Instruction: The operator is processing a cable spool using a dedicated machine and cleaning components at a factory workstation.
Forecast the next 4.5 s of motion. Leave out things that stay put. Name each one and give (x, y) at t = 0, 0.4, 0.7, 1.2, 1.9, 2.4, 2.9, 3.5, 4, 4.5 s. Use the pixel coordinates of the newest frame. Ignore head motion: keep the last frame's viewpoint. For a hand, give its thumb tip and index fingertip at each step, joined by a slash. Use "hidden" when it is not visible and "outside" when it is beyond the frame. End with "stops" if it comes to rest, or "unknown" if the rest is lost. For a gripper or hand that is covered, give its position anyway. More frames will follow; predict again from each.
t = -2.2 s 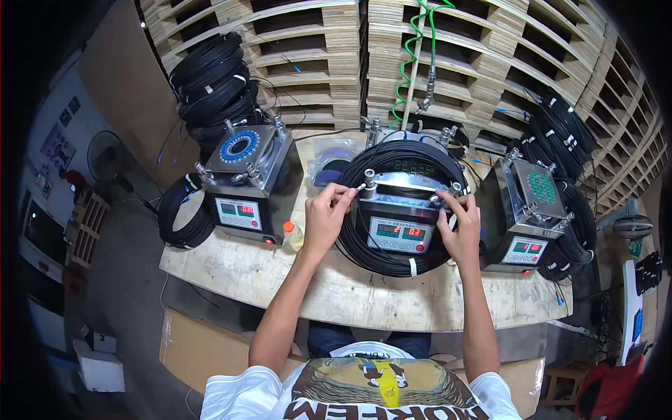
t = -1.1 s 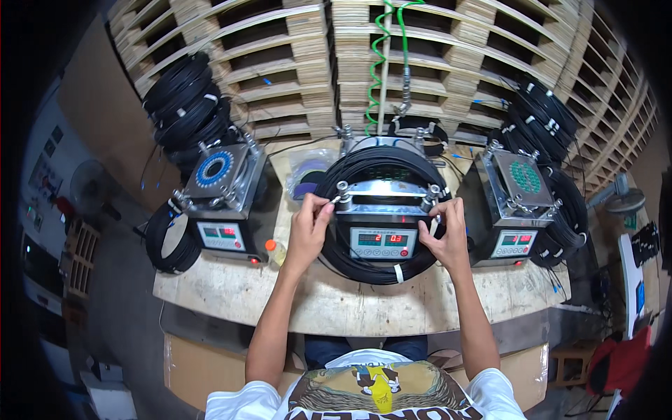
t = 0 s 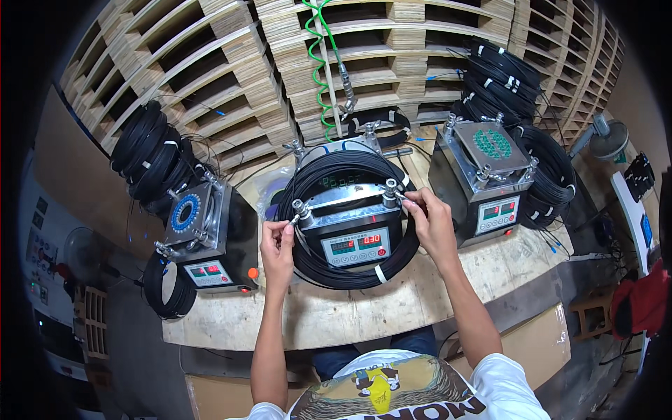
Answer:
left hand: (289, 226)/(288, 227) (289, 224)/(289, 227) (289, 219)/(288, 220) (290, 221)/(289, 223) (291, 259)/(288, 257) (302, 272)/(300, 263) (277, 226)/(274, 212) (277, 214)/(282, 189) (282, 205)/(288, 184) (286, 203)/(291, 185)
right hand: (409, 202)/(411, 199) (405, 213)/(415, 197) (381, 251)/(387, 233) (380, 253)/(384, 218) (415, 263)/(419, 245) (426, 235)/(424, 223) (426, 188)/(421, 179) (393, 165)/(394, 163) (393, 169)/(395, 157) (408, 175)/(401, 166)

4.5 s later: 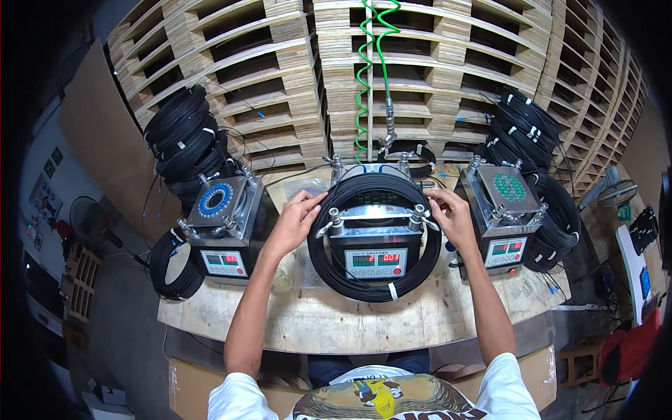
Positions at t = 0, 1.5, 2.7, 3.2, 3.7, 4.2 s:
left hand: (319, 209)/(326, 194) (325, 152)/(330, 159) (301, 176)/(314, 175) (302, 177)/(314, 179) (317, 169)/(319, 168) (319, 168)/(325, 169)
right hand: (432, 203)/(427, 194) (413, 148)/(409, 157) (439, 175)/(431, 171) (438, 176)/(434, 174) (431, 173)/(424, 168) (427, 165)/(417, 165)

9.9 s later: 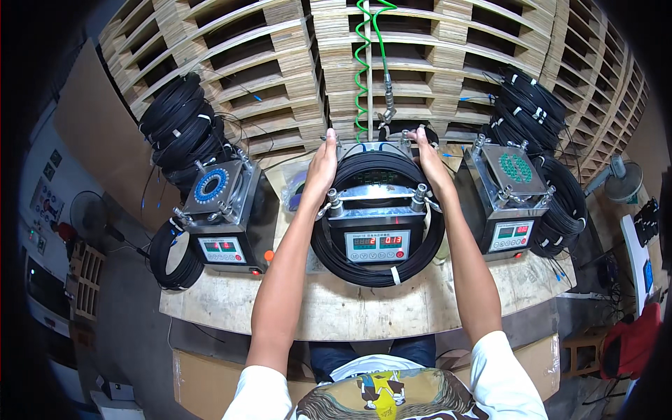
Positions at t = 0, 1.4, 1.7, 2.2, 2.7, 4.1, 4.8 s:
right hand: (420, 130)/(408, 135) (411, 134)/(407, 137) (410, 135)/(407, 137) (409, 136)/(407, 137) (406, 138)/(406, 142) (412, 128)/(413, 140) (432, 144)/(431, 142)

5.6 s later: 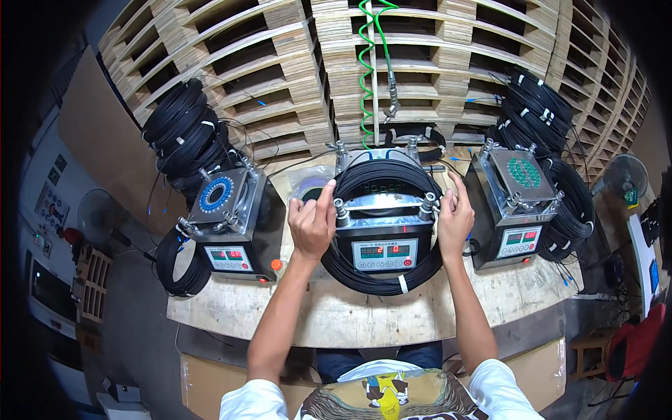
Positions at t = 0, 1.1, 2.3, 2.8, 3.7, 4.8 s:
left hand: (332, 199)/(330, 180) (335, 134)/(338, 143) (340, 135)/(334, 145) (335, 134)/(335, 142) (333, 137)/(332, 140) (342, 139)/(338, 145)
right hand: (449, 191)/(451, 174) (427, 130)/(420, 139) (422, 132)/(418, 135) (420, 133)/(420, 134) (419, 134)/(419, 136) (422, 138)/(426, 133)

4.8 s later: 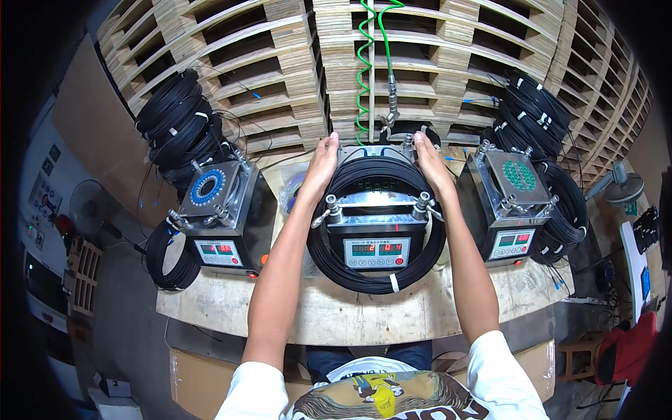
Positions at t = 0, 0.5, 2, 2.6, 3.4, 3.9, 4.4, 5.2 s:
left hand: (335, 134)/(330, 140) (324, 130)/(323, 136) (333, 137)/(315, 143) (332, 137)/(318, 142) (316, 134)/(315, 137) (320, 135)/(320, 140) (324, 134)/(327, 141) (328, 136)/(326, 144)
right hand: (416, 135)/(420, 130) (428, 134)/(421, 141) (422, 134)/(411, 141) (424, 133)/(413, 137) (434, 131)/(422, 134) (429, 132)/(419, 138) (428, 133)/(417, 139) (425, 134)/(414, 144)

